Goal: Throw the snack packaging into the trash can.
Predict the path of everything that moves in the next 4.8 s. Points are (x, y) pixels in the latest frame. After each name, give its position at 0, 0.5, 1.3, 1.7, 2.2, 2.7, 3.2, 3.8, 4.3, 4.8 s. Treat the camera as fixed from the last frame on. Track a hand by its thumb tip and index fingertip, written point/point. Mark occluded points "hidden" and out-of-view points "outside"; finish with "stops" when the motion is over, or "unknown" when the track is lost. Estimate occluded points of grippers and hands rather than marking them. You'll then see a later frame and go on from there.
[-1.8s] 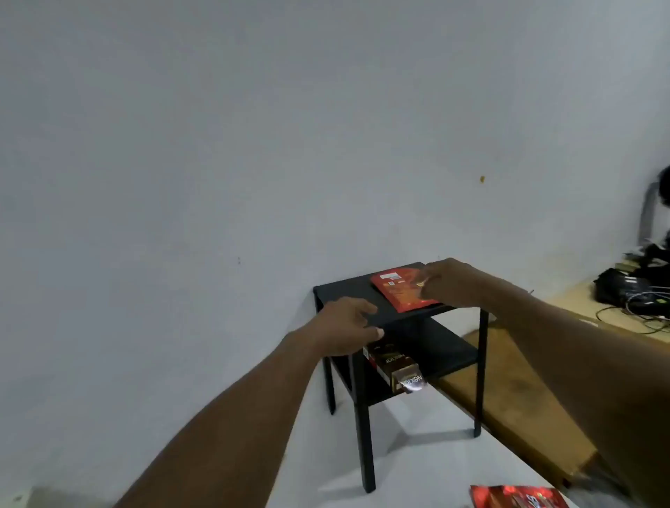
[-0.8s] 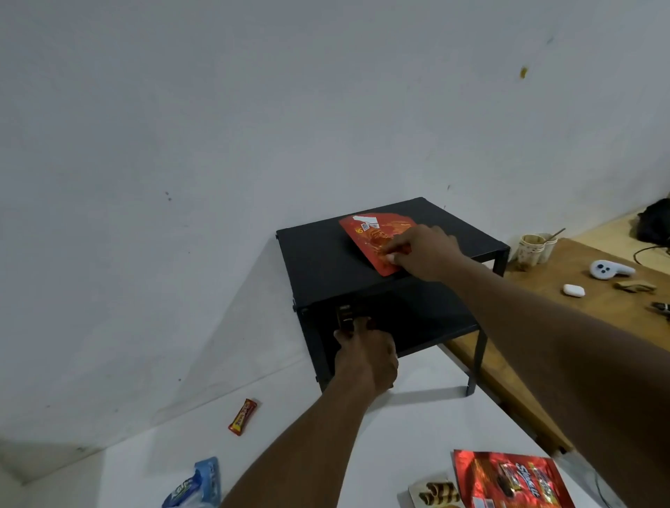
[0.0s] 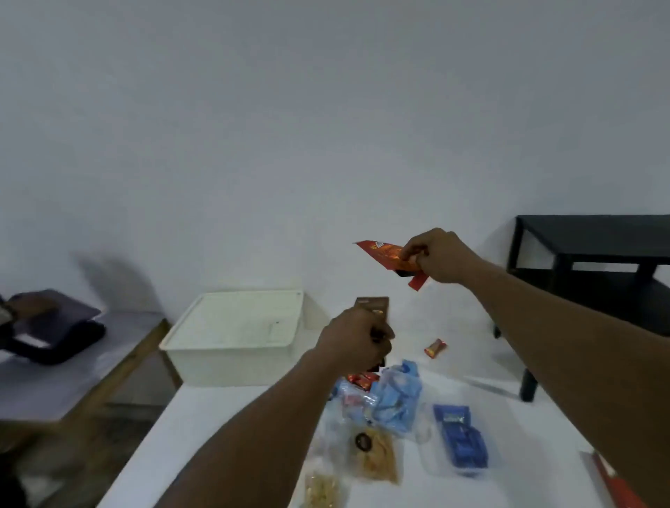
orange-red snack pouch: (393, 258) (63, 363) outside hidden hidden hidden hidden hidden hidden hidden
brown snack box: (372, 320) (7, 460) outside outside hidden hidden hidden hidden hidden hidden
red and white Astor box: (625, 478) (625, 478) (625, 478) (625, 478) (625, 478) (625, 478) (625, 478) (616, 487) (575, 483) (489, 425)
shiny red foil snack bag: (622, 488) (622, 488) (622, 488) (622, 488) (622, 488) (622, 488) (622, 488) outside outside (604, 453)
left hand: (386, 342)/(393, 336) (25, 456)/(41, 449) outside outside outside (300, 417)/(308, 409) (588, 427)/(590, 419) outside outside/(620, 507) (539, 455)/(531, 443)
right hand: (421, 261)/(404, 262) (96, 348)/(76, 361) outside outside outside (336, 408)/(328, 407) (658, 435)/(646, 428) outside outside (605, 483)/(587, 464)

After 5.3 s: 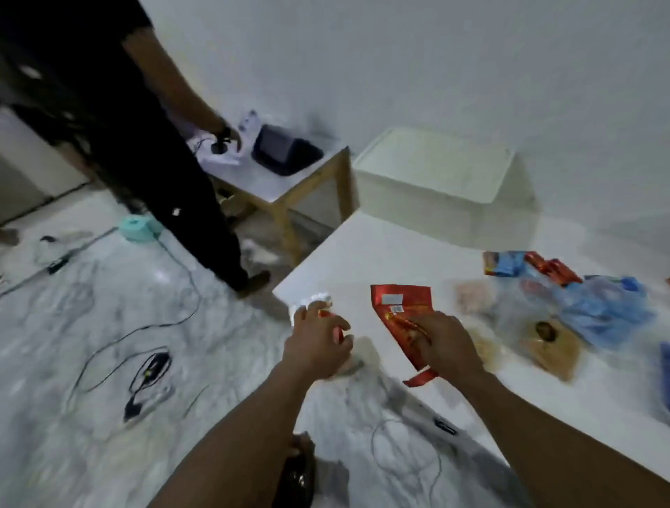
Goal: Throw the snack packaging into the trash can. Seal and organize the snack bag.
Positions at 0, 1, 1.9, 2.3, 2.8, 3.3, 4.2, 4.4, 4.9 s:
red and white Astor box: (316, 319) (246, 485) hidden hidden hidden hidden hidden hidden hidden
shiny red foil snack bag: (405, 320) (270, 474) hidden hidden hidden hidden hidden hidden hidden
left hand: (350, 339)/(347, 330) (249, 473)/(253, 473) (302, 272)/(297, 262) (461, 189)/(447, 177) (430, 168)/(421, 160) (401, 159)/(397, 152) (399, 162)/(390, 151) (413, 158)/(407, 143) (506, 249)/(501, 247)
right hand: (414, 336)/(402, 318) (275, 466)/(276, 470) (310, 272)/(312, 276) (514, 192)/(511, 197) (507, 173)/(512, 173) (471, 172)/(480, 171) (475, 176)/(495, 172) (487, 171)/(497, 171) (539, 278)/(537, 278)

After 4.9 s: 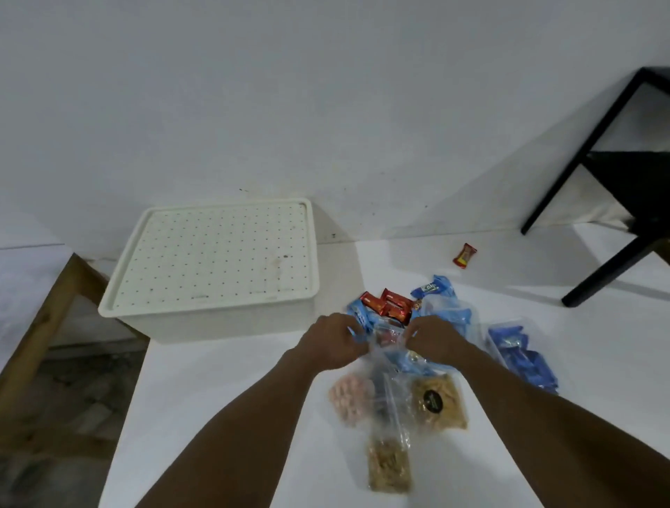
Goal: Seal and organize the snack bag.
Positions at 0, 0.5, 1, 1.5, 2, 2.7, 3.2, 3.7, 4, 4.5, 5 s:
clear zip bag of brown stick snacks: (435, 401) (444, 401) (458, 340) (465, 326) (473, 277) (500, 267) (507, 261) (499, 261) (513, 264) (516, 274) (525, 264)
left hand: (372, 347)/(363, 338) (402, 384)/(396, 384) (442, 278)/(444, 293) (452, 278)/(444, 279) (458, 236)/(453, 246) (484, 223)/(480, 230) (488, 220)/(487, 227) (487, 218)/(481, 224) (480, 218)/(478, 225) (505, 224)/(490, 233) (488, 221)/(476, 228)
right hand: (408, 345)/(407, 346) (424, 370)/(418, 367) (454, 303)/(453, 313) (463, 290)/(459, 302) (495, 246)/(492, 259) (512, 225)/(521, 234) (508, 219)/(505, 229) (512, 215)/(499, 225) (517, 213)/(507, 225) (512, 213)/(504, 226) (519, 215)/(509, 225)

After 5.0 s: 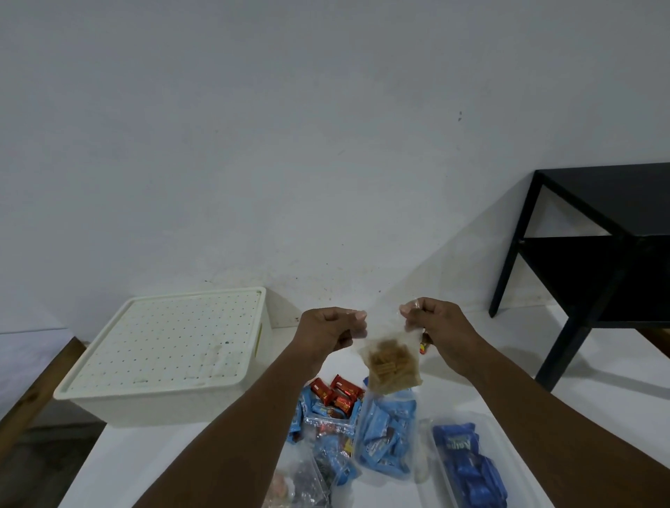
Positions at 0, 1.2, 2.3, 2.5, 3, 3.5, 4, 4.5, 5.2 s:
clear zip bag of brown stick snacks: (390, 357) (385, 383) (377, 355) (375, 333) (337, 307) (323, 324) stops
clear zip bag of pink round snacks: (278, 488) (278, 488) (278, 488) (278, 488) (278, 488) (278, 488) (276, 507) (256, 377) (259, 355)
left hand: (366, 314)/(363, 319) (394, 331)/(387, 337) (367, 341)/(369, 340) (365, 328)/(364, 327) (331, 318)/(335, 315) (327, 367)/(325, 365) (275, 473)/(268, 449) (232, 354)/(218, 358) (242, 316)/(247, 320)
right hand: (401, 307)/(400, 316) (392, 310)/(394, 329) (380, 296)/(378, 303) (384, 275)/(382, 290) (347, 317)/(346, 312) (349, 361)/(348, 363) (306, 483)/(305, 484) (266, 357)/(272, 344) (254, 309)/(260, 320)

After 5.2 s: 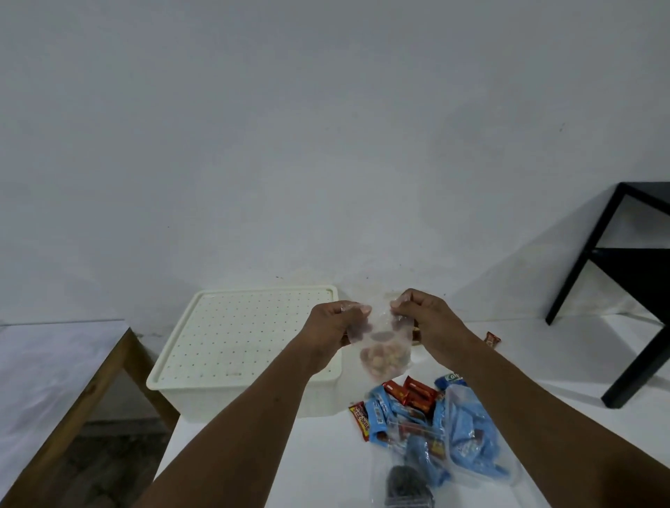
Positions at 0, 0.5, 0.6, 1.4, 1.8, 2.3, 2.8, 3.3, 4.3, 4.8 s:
clear zip bag of pink round snacks: (383, 349) (383, 351) (380, 347) (397, 347) (421, 369) (409, 348) (402, 370) (435, 351) (448, 326) (443, 318)
left hand: (369, 310)/(370, 314) (379, 302)/(375, 309) (378, 299)/(372, 307) (386, 297)/(377, 305) (403, 319)/(406, 333) (401, 321)/(407, 330) (401, 322)/(404, 330) (433, 323)/(442, 334) (437, 320)/(441, 315) (438, 327)/(434, 320)
right hand: (390, 303)/(395, 313) (393, 297)/(390, 311) (404, 295)/(399, 309) (413, 292)/(407, 305) (410, 308)/(413, 316) (411, 302)/(412, 308) (405, 303)/(401, 320) (439, 309)/(433, 320) (456, 317)/(452, 312) (455, 319)/(452, 316)

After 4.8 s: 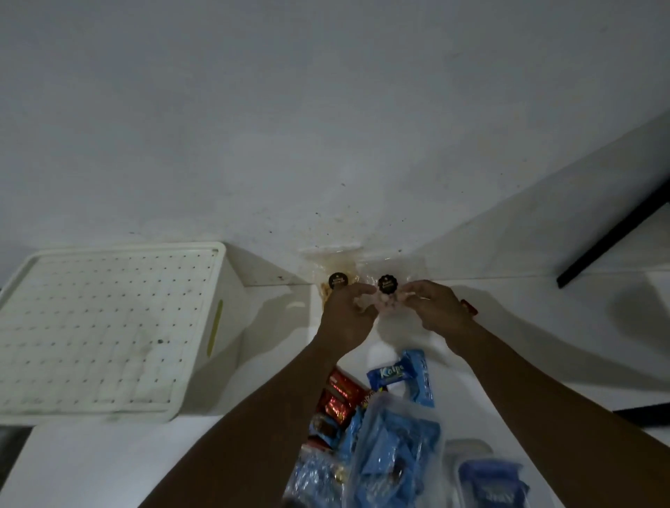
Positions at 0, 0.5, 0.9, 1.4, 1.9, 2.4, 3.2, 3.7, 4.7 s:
left hand: (373, 310)/(373, 296) outside/(276, 494) outside outside (113, 474)/(126, 471) (96, 465)/(112, 455) (46, 456)/(63, 458) outside/(51, 493) (103, 477)/(112, 495)
right hand: (403, 296)/(399, 292) (302, 506)/(294, 503) outside outside (125, 488)/(140, 503) (106, 481)/(153, 457) (38, 479)/(106, 462) (53, 462)/(92, 461) (109, 435)/(112, 376)

